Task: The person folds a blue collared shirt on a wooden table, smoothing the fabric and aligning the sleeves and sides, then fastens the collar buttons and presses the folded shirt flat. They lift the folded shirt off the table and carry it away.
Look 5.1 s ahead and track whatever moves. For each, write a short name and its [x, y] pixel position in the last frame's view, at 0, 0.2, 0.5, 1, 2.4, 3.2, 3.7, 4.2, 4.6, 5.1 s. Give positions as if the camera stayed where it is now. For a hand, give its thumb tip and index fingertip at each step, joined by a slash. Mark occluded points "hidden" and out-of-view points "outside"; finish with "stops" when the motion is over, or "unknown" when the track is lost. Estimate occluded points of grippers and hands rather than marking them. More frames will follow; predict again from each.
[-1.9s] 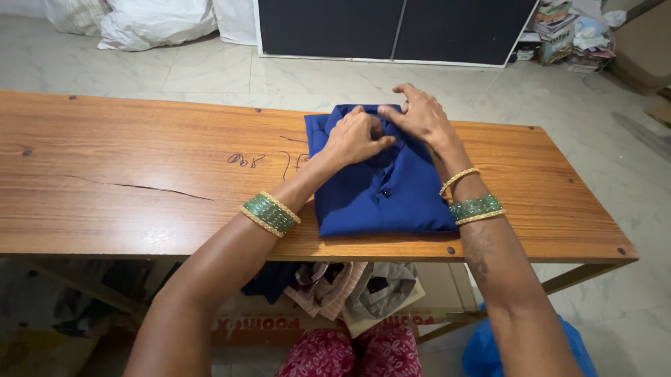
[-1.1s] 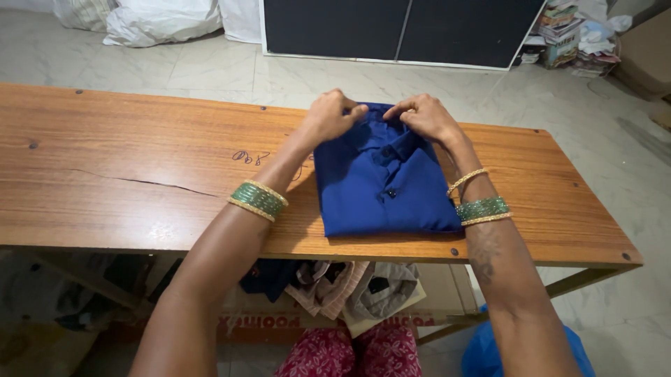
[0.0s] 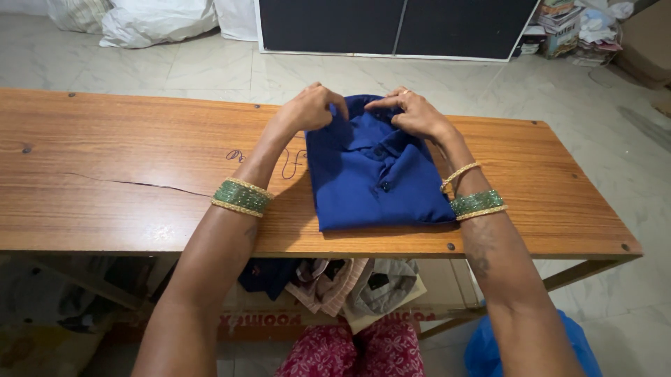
left hand: [324, 113]/[346, 112] [333, 109]/[349, 113] [333, 109]/[352, 112] [330, 107]/[346, 105] [341, 107]/[352, 100] [352, 115]/[363, 121] [346, 117]/[362, 112] [349, 105]/[362, 102] [338, 130]/[341, 118] [330, 84]/[322, 81]
right hand: [398, 123]/[368, 107] [397, 125]/[367, 107] [394, 121]/[364, 102] [396, 122]/[378, 117] [374, 114]/[361, 118] [378, 100]/[399, 119] [398, 121]/[373, 111] [378, 114]/[372, 107] [397, 135]/[394, 124] [411, 100]/[411, 108]

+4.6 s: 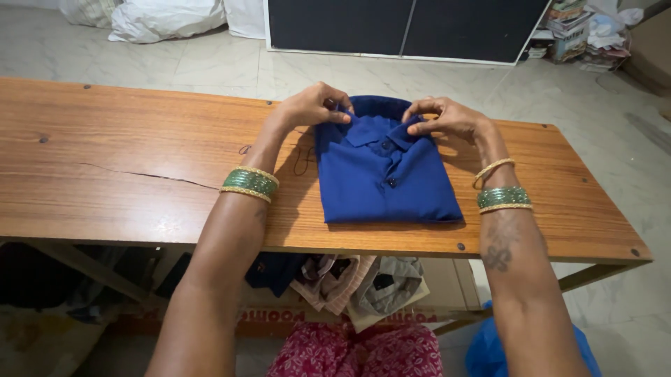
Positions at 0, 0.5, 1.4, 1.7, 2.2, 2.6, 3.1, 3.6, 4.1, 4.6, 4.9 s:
folded blue collared shirt: [385, 164] [384, 164] [383, 149] [383, 151] [372, 158] [375, 167] [385, 146] [385, 144] [378, 141] [366, 149] [363, 149]
left hand: [348, 127]/[352, 115] [342, 81]/[333, 78] [325, 109]/[317, 101] [322, 112]/[318, 101] [318, 113]/[323, 112] [348, 100]/[353, 92] [340, 83]/[333, 86] [325, 130]/[309, 121] [330, 105]/[306, 84] [324, 119]/[311, 88] [324, 121]/[309, 91]
right hand: [407, 133]/[404, 123] [422, 99]/[421, 108] [400, 106]/[409, 109] [397, 117]/[408, 119] [399, 126]/[402, 126] [391, 117]/[404, 63] [416, 122]/[428, 123] [422, 102]/[426, 117] [408, 88]/[405, 90] [384, 124]/[398, 128] [394, 124]/[395, 118]

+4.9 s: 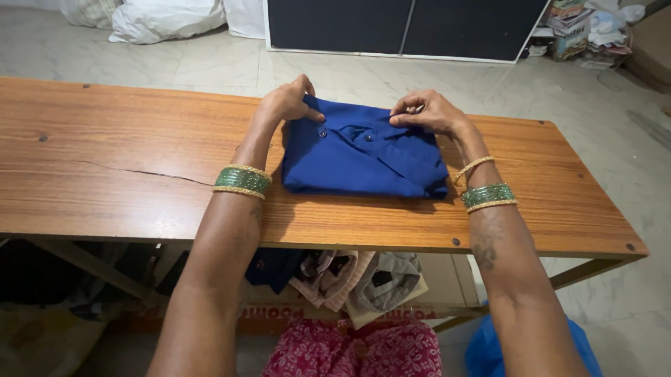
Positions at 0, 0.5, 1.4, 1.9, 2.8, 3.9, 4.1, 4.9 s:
left hand: [322, 121]/[308, 91] [320, 122]/[307, 90] [321, 124]/[309, 95] [321, 124]/[309, 95] [350, 147]/[355, 132] [366, 136]/[362, 135] [367, 141]/[363, 137] [372, 145]/[368, 139]
right hand: [392, 124]/[394, 118] [394, 118]/[398, 122] [371, 146]/[363, 133] [380, 142]/[384, 136] [379, 145]/[382, 139] [381, 123]/[388, 131] [380, 120]/[382, 131] [378, 138]/[381, 144]

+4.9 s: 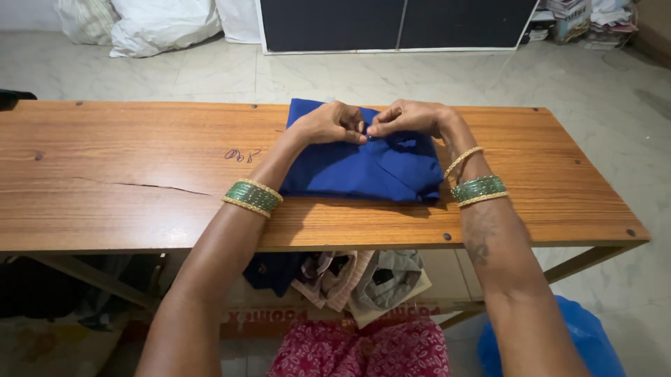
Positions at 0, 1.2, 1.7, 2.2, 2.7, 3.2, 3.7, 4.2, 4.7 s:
folded blue collared shirt: [360, 154] [322, 135] [319, 140] [326, 138] [328, 138] [329, 137] [329, 140] [335, 138] [335, 139]
left hand: [364, 141]/[360, 135] [307, 122]/[323, 127] [318, 120]/[325, 122] [323, 119]/[333, 120] [343, 123]/[331, 122] [346, 122]/[331, 120] [346, 125]/[345, 116] [350, 129]/[335, 125] [349, 117]/[340, 123]
right hand: [370, 134]/[373, 140] [363, 134]/[359, 111] [385, 142]/[373, 137] [363, 154]/[362, 128] [360, 154]/[354, 115] [345, 145]/[345, 82] [343, 167]/[330, 92] [371, 154]/[356, 98] [361, 138]/[364, 122]

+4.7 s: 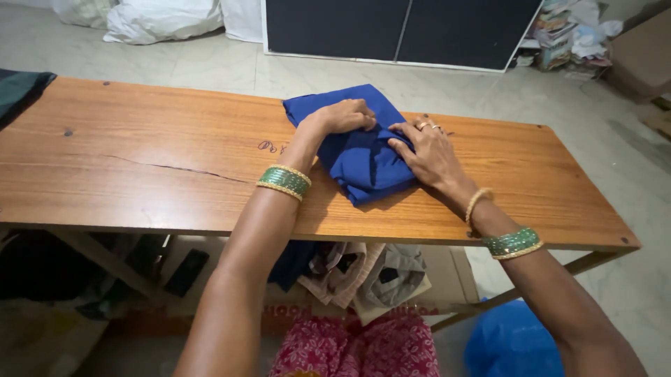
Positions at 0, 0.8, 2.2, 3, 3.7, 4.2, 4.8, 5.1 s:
folded blue collared shirt: [361, 142] [365, 147] [372, 160] [368, 161] [372, 159] [378, 160] [376, 162] [375, 166]
left hand: [373, 123]/[362, 128] [384, 122]/[375, 123] [378, 152]/[371, 144] [394, 146]/[384, 140] [390, 165]/[396, 149] [406, 155]/[412, 146] [403, 158]/[410, 147] [396, 169]/[407, 154]
right hand: [390, 143]/[392, 128] [365, 181]/[366, 151] [364, 204]/[365, 173] [400, 198]/[388, 187] [392, 215]/[386, 200] [391, 219]/[389, 195] [444, 165]/[450, 182] [452, 171]/[450, 179]

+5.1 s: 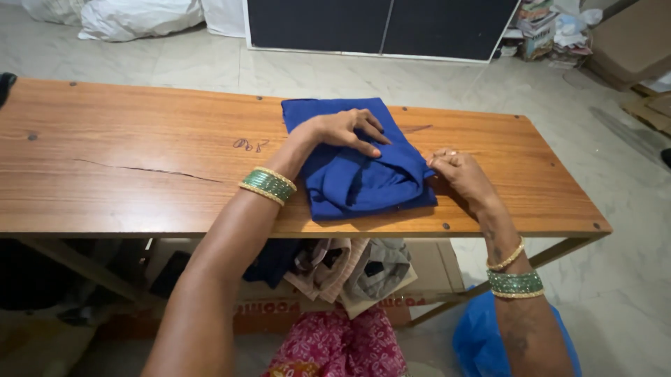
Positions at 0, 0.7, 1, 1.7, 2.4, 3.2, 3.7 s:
left hand: [376, 159]/[387, 144] [361, 133]/[365, 109] [336, 95]/[330, 82] [335, 104]/[326, 101] [337, 107]/[329, 102] [333, 111]/[328, 104] [324, 104]/[324, 97]
right hand: [431, 160]/[429, 168] [415, 159]/[415, 160] [413, 135]/[407, 137] [335, 191]/[323, 162] [341, 215]/[324, 182] [356, 231]/[319, 196] [353, 266]/[347, 231]

